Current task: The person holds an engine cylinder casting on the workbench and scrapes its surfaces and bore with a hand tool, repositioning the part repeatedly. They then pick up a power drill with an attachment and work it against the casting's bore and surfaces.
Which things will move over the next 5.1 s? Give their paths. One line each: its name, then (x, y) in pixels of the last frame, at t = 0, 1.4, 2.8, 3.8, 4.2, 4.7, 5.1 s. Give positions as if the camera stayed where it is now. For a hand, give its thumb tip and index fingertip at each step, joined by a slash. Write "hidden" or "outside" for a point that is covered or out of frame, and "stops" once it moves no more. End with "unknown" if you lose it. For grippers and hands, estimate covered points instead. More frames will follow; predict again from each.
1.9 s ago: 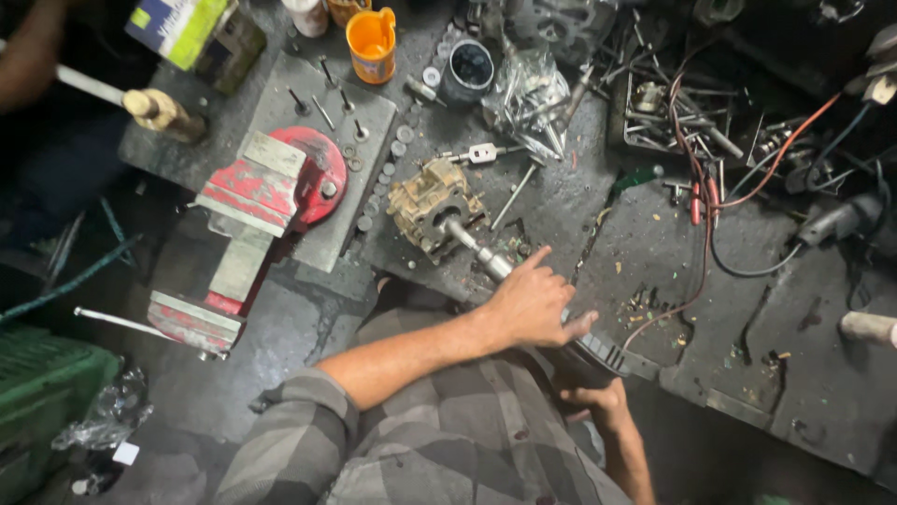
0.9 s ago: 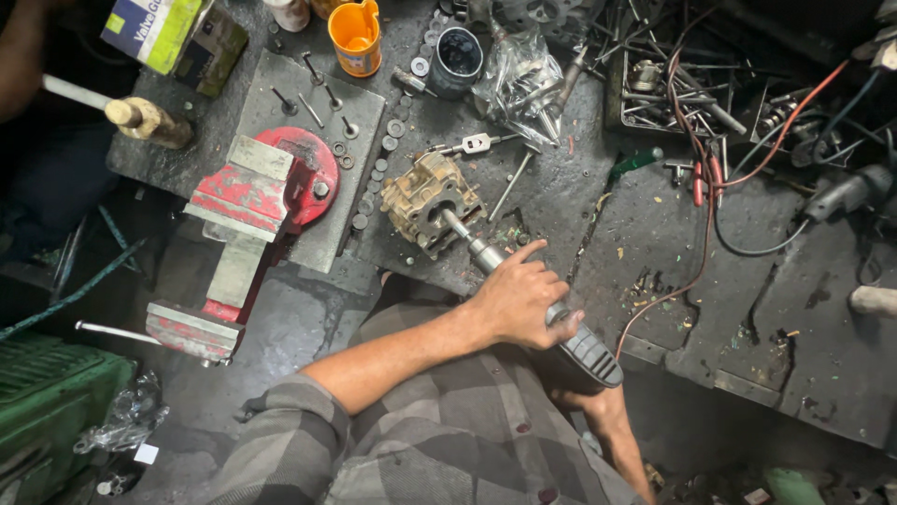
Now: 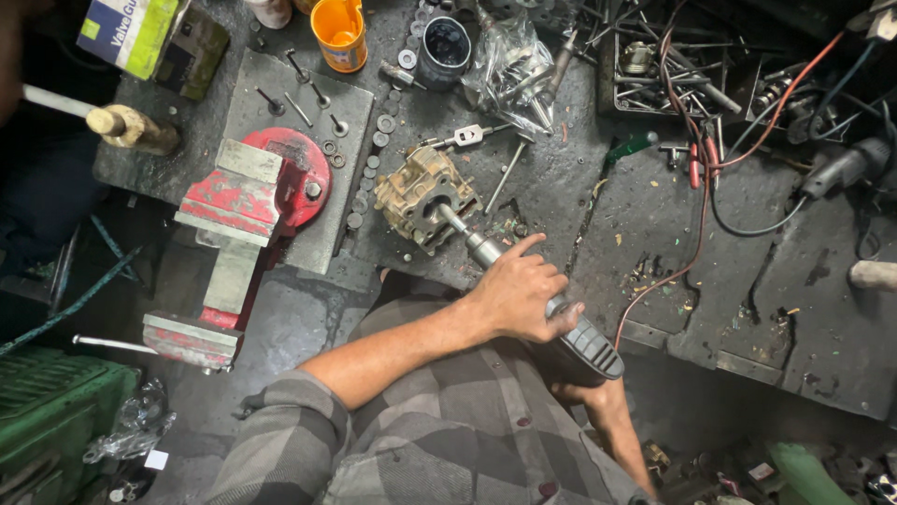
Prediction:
grey power drill with grinding attachment: (541, 304) (542, 308) (551, 303) (557, 306) (555, 303) (572, 297) (558, 311)
left hand: (577, 315)/(549, 296) (581, 320)/(551, 300) (590, 316)/(564, 292) (601, 347)/(569, 303) (594, 337)/(563, 301) (609, 325)/(591, 298) (598, 320)/(569, 304)
right hand: (563, 391)/(559, 351) (561, 395)/(561, 357) (570, 382)/(574, 343) (590, 383)/(594, 335) (585, 382)/(585, 344) (580, 365)/(600, 332) (582, 381)/(593, 331)

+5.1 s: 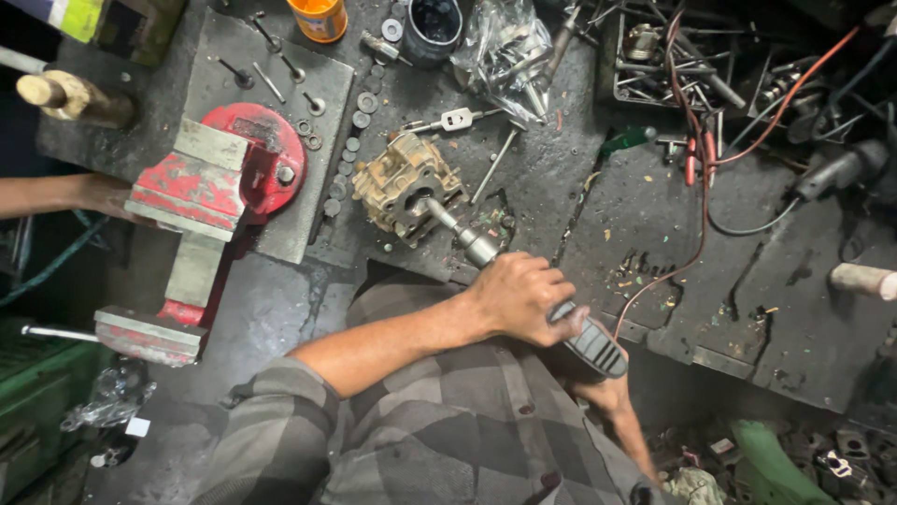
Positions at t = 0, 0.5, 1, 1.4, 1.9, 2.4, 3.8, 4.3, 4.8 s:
grey power drill with grinding attachment: (541, 304) (537, 299) (553, 298) (531, 299) (535, 302) (540, 292) (523, 294) (526, 306) (526, 307)
left hand: (581, 320)/(552, 302) (573, 311)/(552, 296) (588, 317)/(573, 302) (564, 302)/(553, 293) (570, 311)/(551, 299) (573, 306)/(558, 295) (556, 296)/(549, 288) (562, 310)/(545, 300) (563, 311)/(545, 301)
right hand: (561, 373)/(575, 323) (563, 378)/(566, 337) (553, 356)/(576, 323) (556, 372)/(562, 326) (557, 382)/(560, 349) (551, 369)/(570, 314) (547, 376)/(540, 340) (548, 390)/(545, 369) (548, 391)/(543, 356)

